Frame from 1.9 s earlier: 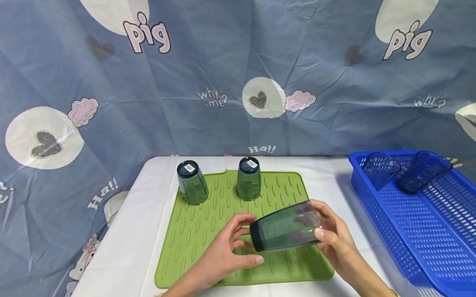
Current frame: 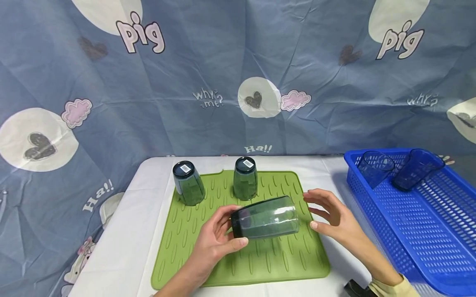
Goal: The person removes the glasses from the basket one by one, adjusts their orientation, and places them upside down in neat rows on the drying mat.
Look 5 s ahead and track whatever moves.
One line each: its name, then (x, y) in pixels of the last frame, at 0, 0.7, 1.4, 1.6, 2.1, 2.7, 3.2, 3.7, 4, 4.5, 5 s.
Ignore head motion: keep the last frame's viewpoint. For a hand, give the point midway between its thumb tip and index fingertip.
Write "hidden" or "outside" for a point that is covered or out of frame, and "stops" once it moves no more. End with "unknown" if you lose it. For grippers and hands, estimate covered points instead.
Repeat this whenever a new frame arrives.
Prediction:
translucent dark blue drinking glass: (266, 219) (258, 217) (250, 215) (248, 215) (247, 218) (255, 210) (266, 208) (271, 204) (276, 199) (280, 193) (284, 188)
left hand: (239, 224) (234, 220) (229, 213) (227, 211) (229, 213) (239, 201) (256, 199) (267, 195) (273, 189) (278, 183) (282, 178)
right hand: (305, 207) (311, 201) (312, 201) (312, 202) (310, 203) (311, 202) stops

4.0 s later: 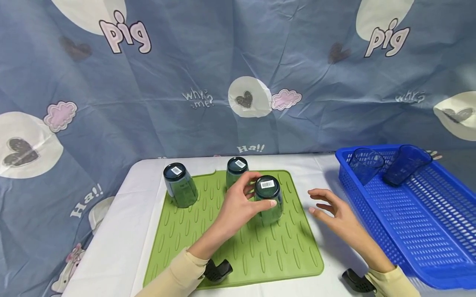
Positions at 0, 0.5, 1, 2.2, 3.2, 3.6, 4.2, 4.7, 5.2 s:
translucent dark blue drinking glass: (269, 199) (272, 193) (276, 188) (279, 177) stops
left hand: (265, 189) (270, 183) (275, 178) (278, 167) (278, 163) (278, 163) (277, 166) (276, 171) (266, 186)

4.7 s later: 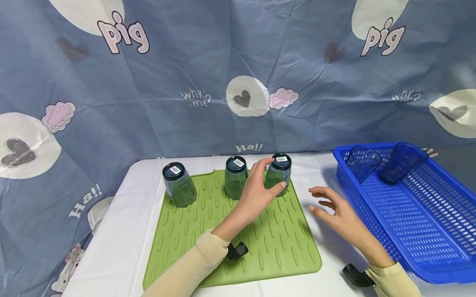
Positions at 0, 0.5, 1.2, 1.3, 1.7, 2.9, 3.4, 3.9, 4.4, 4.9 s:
left hand: (274, 170) (264, 184) (244, 200) (239, 205) (229, 221) (225, 233) (226, 233) (229, 235) (230, 236) unknown
right hand: (304, 198) (302, 199) (303, 198) (303, 198) (302, 199) (335, 200) (356, 183) (364, 164) (366, 154) (362, 151)

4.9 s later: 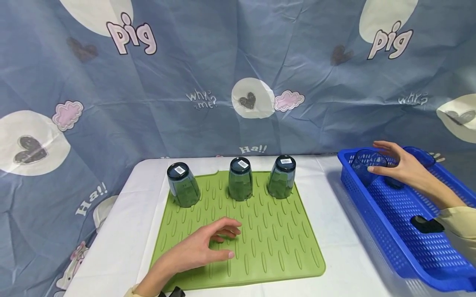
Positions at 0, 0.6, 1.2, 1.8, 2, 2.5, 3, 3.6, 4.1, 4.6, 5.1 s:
translucent dark blue drinking glass: (367, 167) (366, 168) (366, 168) (375, 165) (377, 163) (385, 159) (393, 150) (387, 147) (375, 149) (356, 162) (331, 177)
right hand: (368, 155) (363, 160) (362, 161) (371, 156) (375, 153) (385, 148) (400, 139) (407, 136) (400, 140) (385, 156) (359, 174)

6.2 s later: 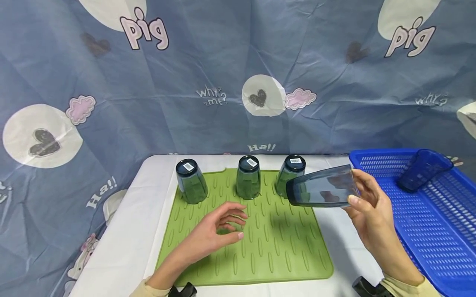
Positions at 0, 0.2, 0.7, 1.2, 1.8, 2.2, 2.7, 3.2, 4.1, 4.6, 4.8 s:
translucent dark blue drinking glass: (322, 188) (320, 188) (308, 197) (294, 207) (275, 224) (273, 225) (268, 224) (263, 220) (251, 221) (246, 220) (246, 219)
left hand: (241, 221) (244, 222) (247, 224) (250, 226) (252, 229) (250, 228) (246, 227) (241, 223) (229, 217) (227, 215) (227, 213)
right hand: (345, 183) (342, 184) (328, 191) (314, 200) (296, 216) (291, 217) (289, 217) (291, 214) (301, 205) stops

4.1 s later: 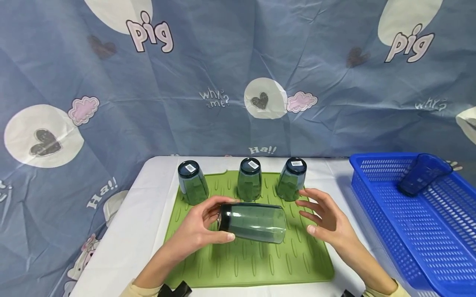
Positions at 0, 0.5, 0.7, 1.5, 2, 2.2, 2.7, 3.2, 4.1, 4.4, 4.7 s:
translucent dark blue drinking glass: (253, 222) (247, 221) (247, 220) (234, 217) (229, 220) (228, 221) (220, 217) (207, 214) (187, 216) (184, 224) (182, 230)
left hand: (231, 218) (229, 216) (228, 214) (216, 204) (219, 211) (220, 213) (212, 208) (201, 203) (183, 206) (179, 212) (178, 218)

